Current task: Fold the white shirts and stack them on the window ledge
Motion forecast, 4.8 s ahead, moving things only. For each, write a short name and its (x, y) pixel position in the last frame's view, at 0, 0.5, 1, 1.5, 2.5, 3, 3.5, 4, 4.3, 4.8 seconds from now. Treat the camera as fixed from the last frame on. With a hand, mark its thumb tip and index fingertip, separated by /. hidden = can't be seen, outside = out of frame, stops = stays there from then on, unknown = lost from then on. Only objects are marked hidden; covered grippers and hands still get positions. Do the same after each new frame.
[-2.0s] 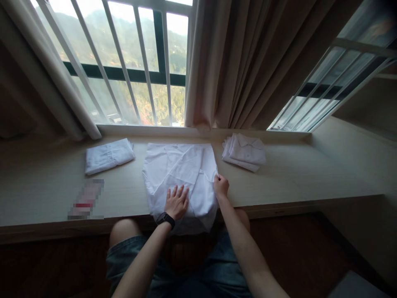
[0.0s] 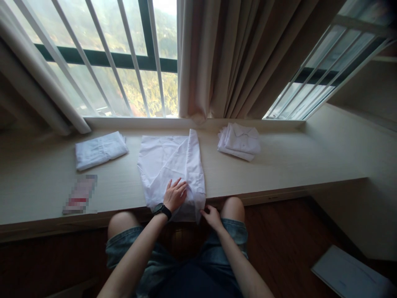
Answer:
white collared shirt: (173, 174) (173, 177) (171, 175) (172, 176) (174, 176) (175, 178) (172, 184) (170, 177) (181, 177) (173, 176)
left hand: (186, 190)/(190, 184) (186, 185)/(186, 190) (188, 184)/(185, 186) (186, 183)/(185, 187) (187, 184)/(188, 175) (148, 212)/(141, 212) (138, 210)/(135, 212) (127, 150)/(119, 157) (159, 153)/(159, 152) (171, 178)/(174, 171)
right hand: (201, 209)/(202, 209) (202, 214)/(202, 215) (195, 158)/(197, 161) (186, 138)/(189, 138) (180, 151)/(180, 147) (185, 156)/(182, 151) (191, 158)/(190, 153) (202, 176)/(209, 168) (212, 182)/(213, 174) (210, 177)/(210, 169)

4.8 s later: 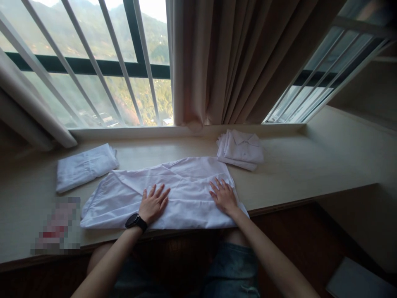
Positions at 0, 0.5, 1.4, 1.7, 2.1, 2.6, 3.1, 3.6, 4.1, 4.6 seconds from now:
white collared shirt: (169, 195) (166, 196) (164, 195) (162, 202) (163, 202) (170, 206) (173, 207) (173, 208) stops
left hand: (167, 199)/(170, 189) (186, 202)/(190, 192) (184, 204)/(189, 194) (185, 205)/(186, 199) (181, 204)/(179, 200) (150, 189)/(157, 182) (132, 185)/(140, 179) (121, 188)/(126, 182) (117, 195)/(120, 189) (121, 230)/(119, 228)
right hand: (211, 194)/(210, 184) (216, 167)/(212, 162) (222, 165)/(220, 164) (235, 199)/(231, 197) (237, 208)/(231, 205) (204, 209)/(201, 197) (207, 207)/(202, 200) (207, 209)/(203, 202) (208, 209)/(204, 204) (149, 218)/(146, 212)

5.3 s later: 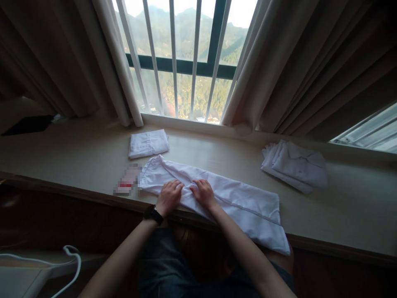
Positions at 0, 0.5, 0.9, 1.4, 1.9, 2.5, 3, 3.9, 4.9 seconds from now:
white collared shirt: (210, 198) (203, 193) (203, 190) (203, 190) (203, 188) (204, 188) (203, 190) (203, 190) (209, 190)
left hand: (180, 191)/(185, 185) (199, 191)/(201, 185) (200, 191)/(202, 184) (200, 191)/(201, 184) (193, 186)/(195, 184) (197, 185)/(199, 176) (197, 185)/(196, 176) (176, 165)/(173, 160) (213, 193)/(215, 185)
right hand: (192, 187)/(192, 182) (282, 222)/(281, 222) (275, 207)/(278, 210) (272, 224)/(276, 225) (273, 213)/(274, 214) (273, 205)/(276, 205) (271, 204)/(276, 209) (273, 203)/(278, 207) (282, 198)/(281, 201)

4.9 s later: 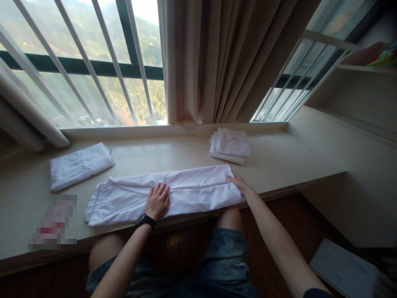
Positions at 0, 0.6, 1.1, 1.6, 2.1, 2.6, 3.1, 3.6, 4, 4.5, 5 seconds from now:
white collared shirt: (166, 195) (169, 194) (146, 198) (147, 199) (145, 199) (147, 199) (147, 199) (144, 199) (144, 199) (141, 200) (137, 202)
left hand: (168, 196)/(170, 187) (162, 192)/(158, 183) (162, 193)/(158, 184) (155, 193)/(159, 187) (162, 193)/(158, 187) (162, 194)/(164, 194) (160, 191)/(162, 191) (156, 194)/(158, 193) (155, 189)/(157, 188) (148, 190)/(148, 190) (144, 197)/(144, 197)
right hand: (226, 177)/(227, 180) (228, 173)/(227, 175) (170, 182)/(172, 182) (160, 188)/(162, 191) (176, 187)/(176, 186) (185, 196)/(184, 187) (185, 196)/(185, 186) (175, 213)/(174, 196) (173, 217)/(165, 203) (165, 215)/(157, 205) (159, 222)/(151, 213)

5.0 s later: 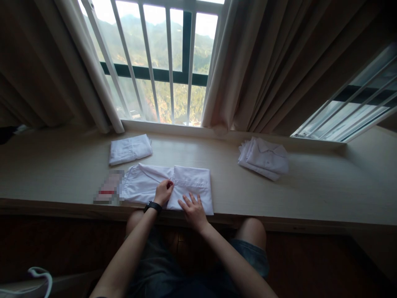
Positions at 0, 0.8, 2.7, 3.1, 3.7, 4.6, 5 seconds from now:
white collared shirt: (168, 187) (182, 192) (212, 190) (211, 189) (214, 191) (203, 190) (202, 190)
left hand: (173, 185)/(174, 185) (138, 207)/(132, 207) (205, 201)/(206, 189) (207, 211)/(209, 197) (212, 219)/(211, 200) (184, 192)/(180, 190) (186, 181)/(183, 179)
right hand: (183, 210)/(178, 200) (208, 218)/(198, 206) unknown

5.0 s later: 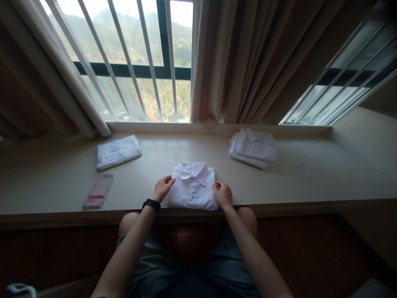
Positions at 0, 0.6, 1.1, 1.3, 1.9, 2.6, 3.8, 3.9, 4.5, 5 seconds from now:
left hand: (176, 179)/(173, 178) (179, 172)/(176, 169) (182, 173)/(181, 166) (189, 177)/(188, 168) (189, 180)/(183, 169) (190, 176)/(183, 167) (193, 190)/(192, 179) (193, 190)/(193, 178) (194, 196)/(195, 184) (187, 216)/(191, 201)
right hand: (214, 184)/(215, 182) (209, 175)/(211, 173) (211, 173)/(212, 167) (199, 175)/(201, 167) (197, 177)/(201, 168) (197, 177)/(200, 169) (195, 191)/(196, 179) (195, 190)/(196, 179) (195, 202)/(194, 189) (213, 213)/(206, 200)

